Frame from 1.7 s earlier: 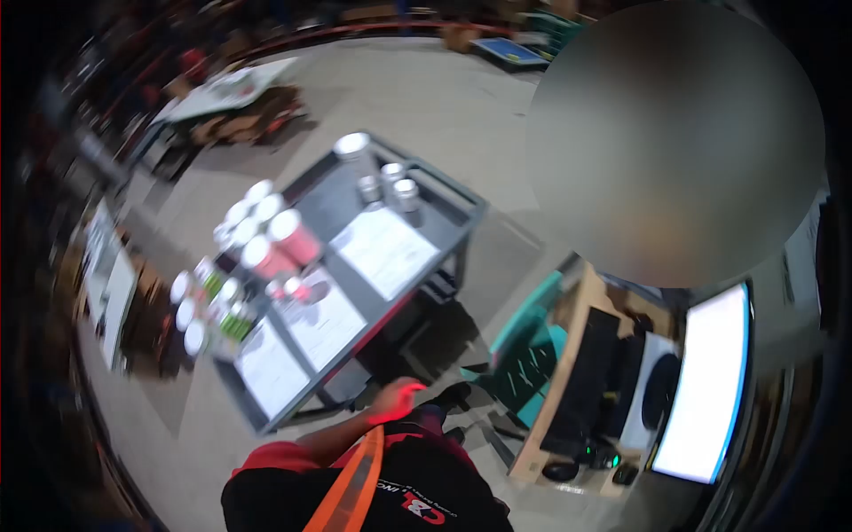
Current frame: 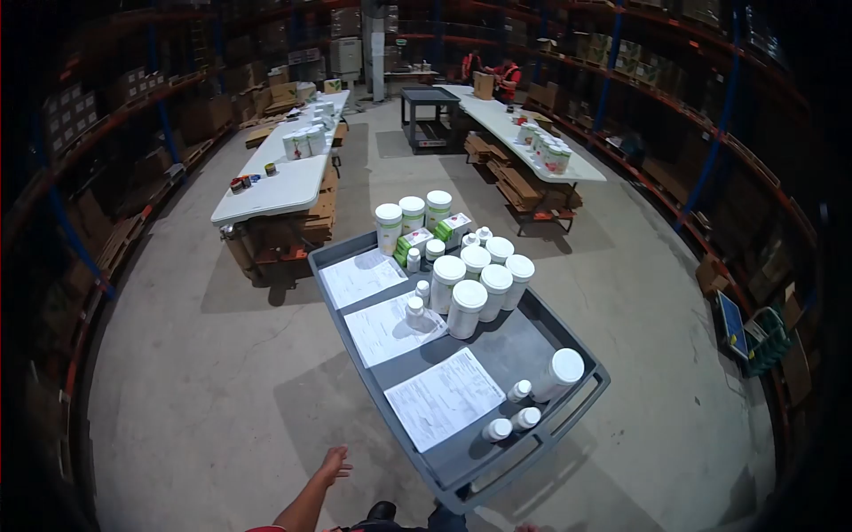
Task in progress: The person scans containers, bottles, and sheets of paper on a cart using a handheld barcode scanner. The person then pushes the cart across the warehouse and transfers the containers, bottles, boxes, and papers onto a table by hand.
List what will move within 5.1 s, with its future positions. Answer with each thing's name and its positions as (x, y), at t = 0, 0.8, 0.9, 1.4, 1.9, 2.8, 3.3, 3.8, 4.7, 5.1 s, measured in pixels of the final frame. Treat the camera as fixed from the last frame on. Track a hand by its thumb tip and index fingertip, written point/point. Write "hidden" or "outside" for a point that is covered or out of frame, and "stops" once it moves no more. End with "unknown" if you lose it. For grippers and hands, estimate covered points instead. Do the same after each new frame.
gray utility cart: (459, 352) (443, 305) (441, 296) (442, 252) (434, 220) (427, 183) stops
left hand: (348, 448)/(345, 450) (376, 387)/(379, 405) (373, 368)/(379, 386) (374, 286)/(375, 301) (376, 223)/(374, 238) (385, 172)/(381, 184) (384, 165)/(380, 177) (390, 170)/(387, 180) (436, 130)/(433, 130) (489, 153)/(485, 151)
right hand: (528, 519)/(531, 515) (538, 366)/(563, 368) (532, 353)/(558, 356) (505, 289)/(531, 295) (486, 236)/(507, 242) (466, 175)/(471, 186) (444, 177)/(449, 188) (444, 177)/(445, 188) (490, 252)/(492, 256) (525, 209)/(524, 211)

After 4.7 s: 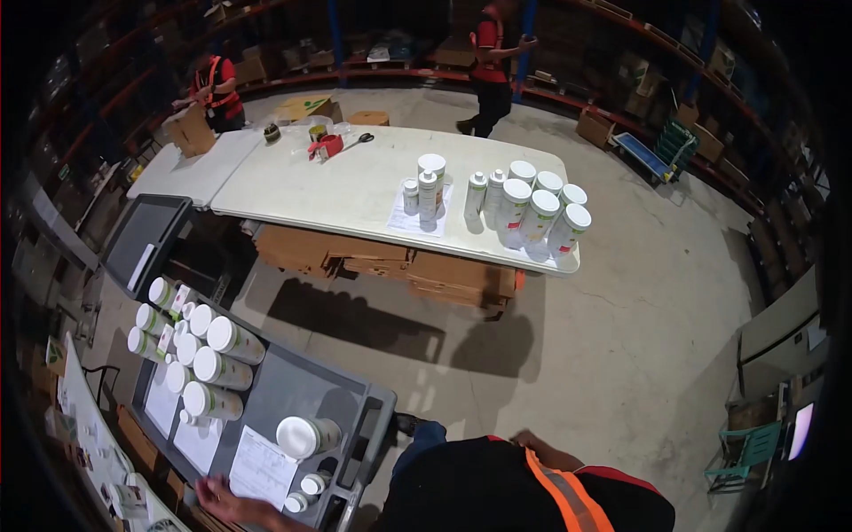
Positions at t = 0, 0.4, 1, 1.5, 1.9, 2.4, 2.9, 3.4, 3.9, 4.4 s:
gray utility cart: (273, 419) (273, 419) (265, 420) (252, 417) (250, 411) (243, 421) (225, 416) stops
three large white canisters: (224, 368) (224, 368) (224, 368) (224, 368) (224, 368) (224, 368) (224, 368) (212, 369) (215, 368) (171, 263)
left hand: (211, 482)/(201, 477) (325, 324)/(305, 322) (312, 350)/(288, 341) (314, 355)/(291, 349) (306, 343)/(288, 347) (271, 328)/(271, 341) (208, 394)/(187, 383) (211, 383)/(196, 376) (216, 386)/(198, 373) (163, 273)/(153, 267)
right hand: (503, 442)/(504, 438) (482, 334)/(480, 336) (379, 249)/(380, 252) (363, 231)/(362, 236) (363, 231)/(363, 237) (336, 239)/(340, 241) (214, 308)/(201, 319) (232, 340)/(216, 353) (229, 336)/(221, 350) (207, 236)/(193, 240)

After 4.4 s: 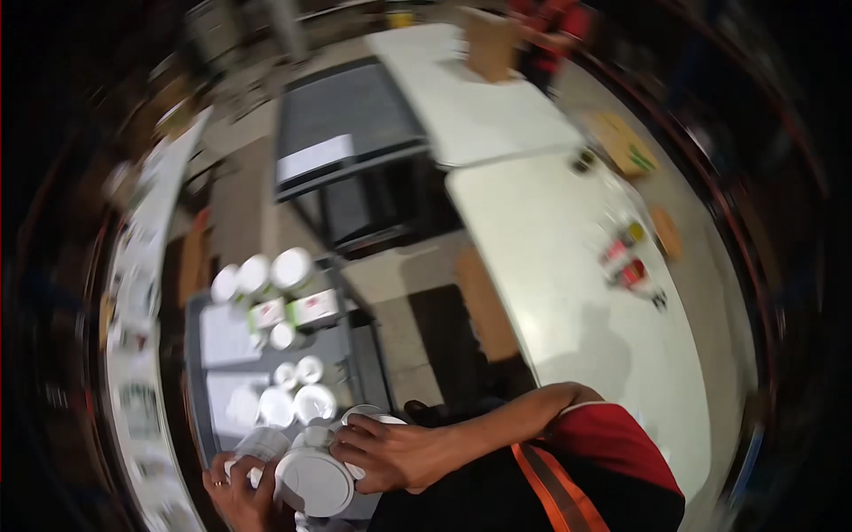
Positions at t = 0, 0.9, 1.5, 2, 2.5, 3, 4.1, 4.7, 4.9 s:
three large white canisters: (314, 472) (630, 362) (638, 343) stops
three large white canisters: (277, 407) hidden hidden (279, 410) (295, 401) (304, 416) (596, 373) (610, 370) (605, 362)
left hand: (290, 497)/(276, 466) (619, 349)/(636, 341) (611, 348)/(630, 316) (319, 409)/(309, 401) (271, 427)/(257, 396) (281, 436)/(271, 419) (597, 370)/(623, 349) (582, 375)/(613, 335) (459, 356)/(444, 317)
right hand: (400, 483)/(373, 481) (632, 400)/(633, 380) (636, 382)/(642, 367) (444, 409)/(433, 394) (315, 433)/(297, 421) (327, 433)/(318, 430) (611, 408)/(616, 399) (625, 387)/(641, 370) (599, 365)/(611, 348)

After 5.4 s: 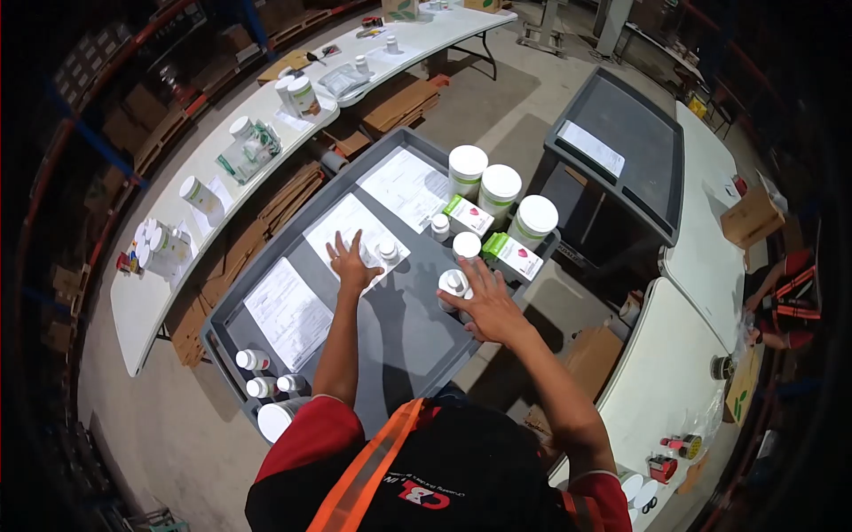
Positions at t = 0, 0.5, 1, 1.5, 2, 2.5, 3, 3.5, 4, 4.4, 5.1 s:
two small white bottles: (381, 253) (378, 246) (389, 248) (583, 401) (585, 472) (582, 472) (582, 472) (582, 472) (582, 472) (582, 472) hidden
two tall white bottles: (457, 285) (456, 283) (446, 269) (558, 460) (562, 484) (549, 488) (561, 506) (562, 491) stops
left hand: (385, 274)/(363, 232) (399, 254)/(383, 243) (409, 263)/(396, 246) (577, 427)/(593, 411) (575, 489)/(593, 488) (578, 496)/(613, 482) (502, 318)/(496, 295) (390, 278)/(369, 249) (382, 284)/(353, 254) (379, 295)/(355, 256) (352, 271)/(347, 256)
right hand: (475, 322)/(445, 297) (468, 313)/(443, 283) (460, 321)/(455, 293) (560, 502)/(571, 484) (563, 528)/(575, 518) (561, 524)/(564, 524) outside (576, 531)/outside (595, 445)/(609, 441) (593, 440)/(607, 434) (596, 425)/(608, 415)

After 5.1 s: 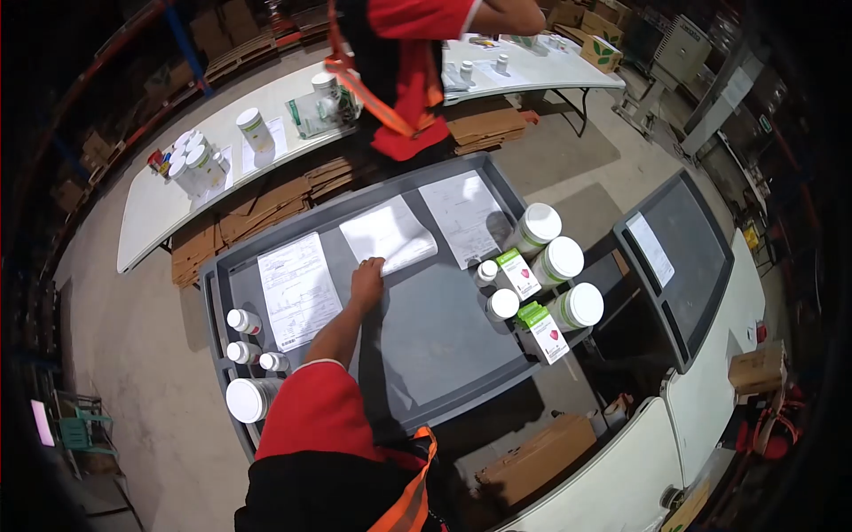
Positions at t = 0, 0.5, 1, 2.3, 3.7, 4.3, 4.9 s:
printed paper sheet: (387, 235) (357, 165) (618, 339) outside outside stops
left hand: (381, 279)/(382, 262) (330, 210)/(322, 199) (541, 369)/(544, 343) outside unknown
right hand: (549, 521)/(564, 516) (548, 526)/(563, 522) outside outside unknown

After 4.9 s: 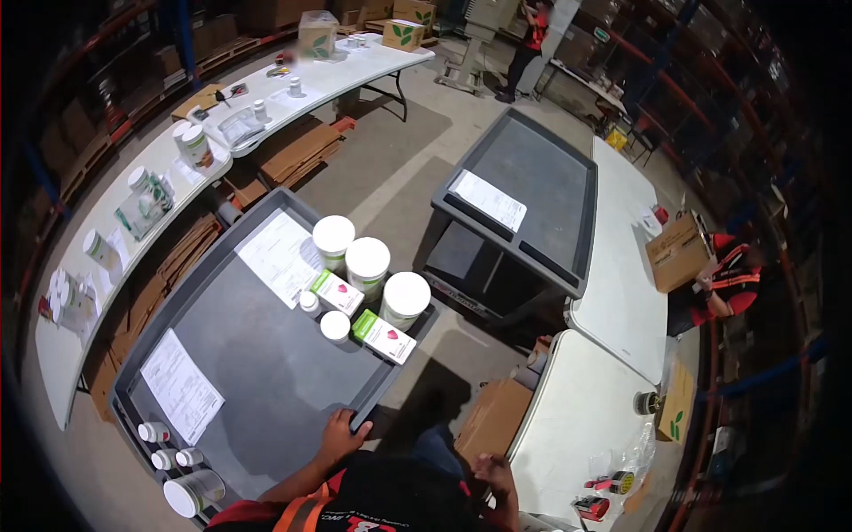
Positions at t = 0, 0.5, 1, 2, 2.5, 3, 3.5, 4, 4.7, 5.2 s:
gray utility cart: (260, 359) (264, 359) (262, 369) (248, 393) stops
three green-labeled white canisters: (367, 266) (367, 266) (367, 266) (358, 273) (428, 264) (553, 403) (587, 434) (586, 457) stops
printed paper sheet: (281, 255) (281, 255) (281, 255) (281, 255) (281, 255) (281, 255) (281, 255) (281, 255) (262, 289) (262, 295)
left hand: (364, 423)/(353, 414) (323, 418)/(326, 431) (308, 425)/(317, 433) (396, 277)/(369, 294) (476, 279)/(469, 297) (586, 380)/(600, 396) (606, 416)/(622, 415) (544, 473)/(564, 492) (369, 372)/(350, 390) (430, 387)/(425, 408)
right hand: (481, 456)/(477, 457) (515, 329)/(513, 330) (433, 273)/(433, 275) (354, 245)/(341, 260) (436, 230)/(431, 251) (572, 399)/(587, 415) (599, 434)/(619, 444) (472, 403)/(458, 423) (260, 267)/(253, 253) (258, 270)/(246, 237)

